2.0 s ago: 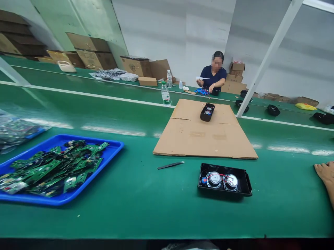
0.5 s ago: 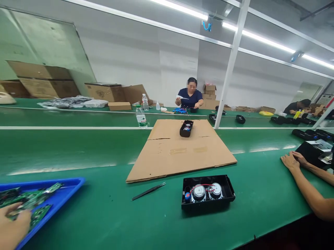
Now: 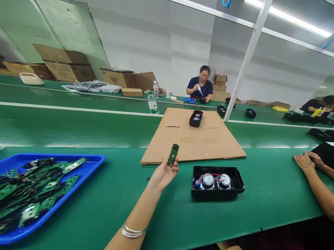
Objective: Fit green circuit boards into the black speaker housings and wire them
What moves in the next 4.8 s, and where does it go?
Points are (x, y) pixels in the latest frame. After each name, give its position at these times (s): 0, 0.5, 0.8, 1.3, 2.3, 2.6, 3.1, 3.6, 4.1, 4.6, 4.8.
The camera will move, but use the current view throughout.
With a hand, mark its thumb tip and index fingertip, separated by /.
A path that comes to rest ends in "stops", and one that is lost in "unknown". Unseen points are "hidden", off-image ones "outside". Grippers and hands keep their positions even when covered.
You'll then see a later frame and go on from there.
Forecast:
black speaker housing: (217, 182) (217, 182) (217, 182) (217, 182) (217, 182) (217, 182) (217, 182) (208, 182) (196, 175) stops
green circuit board: (173, 154) (180, 165) (182, 166) (182, 168) (186, 171) (185, 171) (186, 174) (189, 186) (184, 175) stops
left hand: (169, 158)/(176, 158) (177, 166)/(184, 166) (183, 169)/(181, 167) (181, 167)/(184, 167) (188, 175)/(191, 171) (187, 170)/(187, 167) (188, 173)/(188, 170) (190, 187)/(191, 182) (188, 177)/(182, 171) (186, 179)/(183, 170) (186, 180)/(186, 167)

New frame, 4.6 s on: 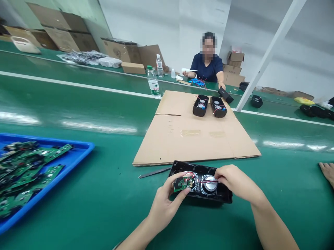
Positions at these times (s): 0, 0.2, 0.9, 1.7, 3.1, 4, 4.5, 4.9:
left hand: (186, 190)/(184, 175) (187, 191)/(187, 175) (188, 190)/(187, 174) (187, 189)/(186, 173) (184, 187)/(186, 178) (186, 187)/(187, 183) (186, 187)/(187, 182) (185, 184)/(186, 178)
right hand: (220, 178)/(218, 184) (216, 181)/(211, 185) (221, 189)/(213, 193) (212, 178)/(208, 180) (195, 181)/(194, 180) (193, 181)/(194, 177) (193, 180)/(194, 177) (198, 186)/(199, 186)

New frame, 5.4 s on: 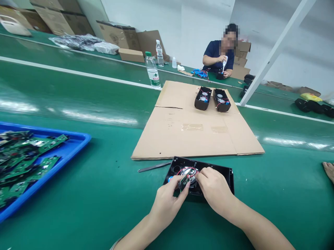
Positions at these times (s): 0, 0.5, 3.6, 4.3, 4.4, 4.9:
green circuit board: (184, 182) (185, 180) (283, 165) (283, 165) (283, 165) hidden
left hand: (188, 184)/(187, 180) (188, 183)/(189, 181) (160, 141)/(151, 135) (166, 132)/(160, 126) (171, 134)/(163, 126) (202, 113)/(204, 104)
right hand: (199, 178)/(197, 180) (202, 179)/(198, 182) (211, 155)/(213, 142) (208, 156)/(213, 142) (211, 156)/(218, 142) (218, 147)/(218, 143)

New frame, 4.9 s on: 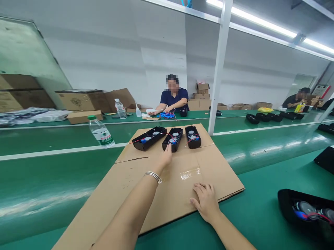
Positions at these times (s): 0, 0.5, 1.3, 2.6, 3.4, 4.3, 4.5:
black speaker housing: (173, 140) (174, 139) outside (181, 241) stops
left hand: (168, 157)/(169, 146) (167, 153)/(170, 143) outside outside unknown
right hand: (191, 198)/(193, 190) (190, 196)/(192, 191) (213, 178)/(214, 174) outside (134, 236)/(152, 213) outside outside

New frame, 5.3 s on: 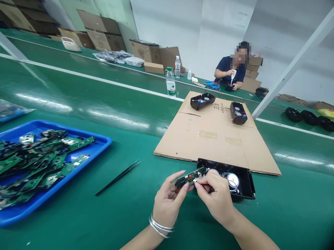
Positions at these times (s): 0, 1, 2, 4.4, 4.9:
green circuit board: (190, 178) (194, 179) (192, 182) (205, 185) (209, 181)
left hand: (189, 186)/(182, 175) (188, 192)/(190, 181) (192, 191)/(188, 179) (217, 184)/(201, 179) (210, 180)/(208, 179)

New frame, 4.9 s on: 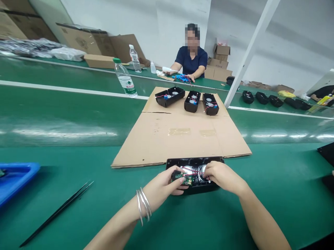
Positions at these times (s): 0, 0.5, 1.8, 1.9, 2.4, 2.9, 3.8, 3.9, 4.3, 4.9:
left hand: (185, 177)/(185, 176) (185, 172)/(185, 170) (192, 177)/(194, 167) (191, 177)/(195, 168) (192, 179)/(196, 171) (184, 171)/(182, 173) (190, 173)/(190, 169) (191, 174)/(191, 169) (192, 175)/(194, 170) (189, 171)/(189, 168)
right hand: (210, 177)/(204, 180) (194, 174)/(192, 176) (195, 175)/(195, 178) (195, 175)/(195, 175) (196, 175)/(193, 171) (201, 175)/(196, 167) (196, 175)/(195, 176) (196, 175)/(196, 176) (195, 174)/(194, 167) (201, 186)/(200, 154)

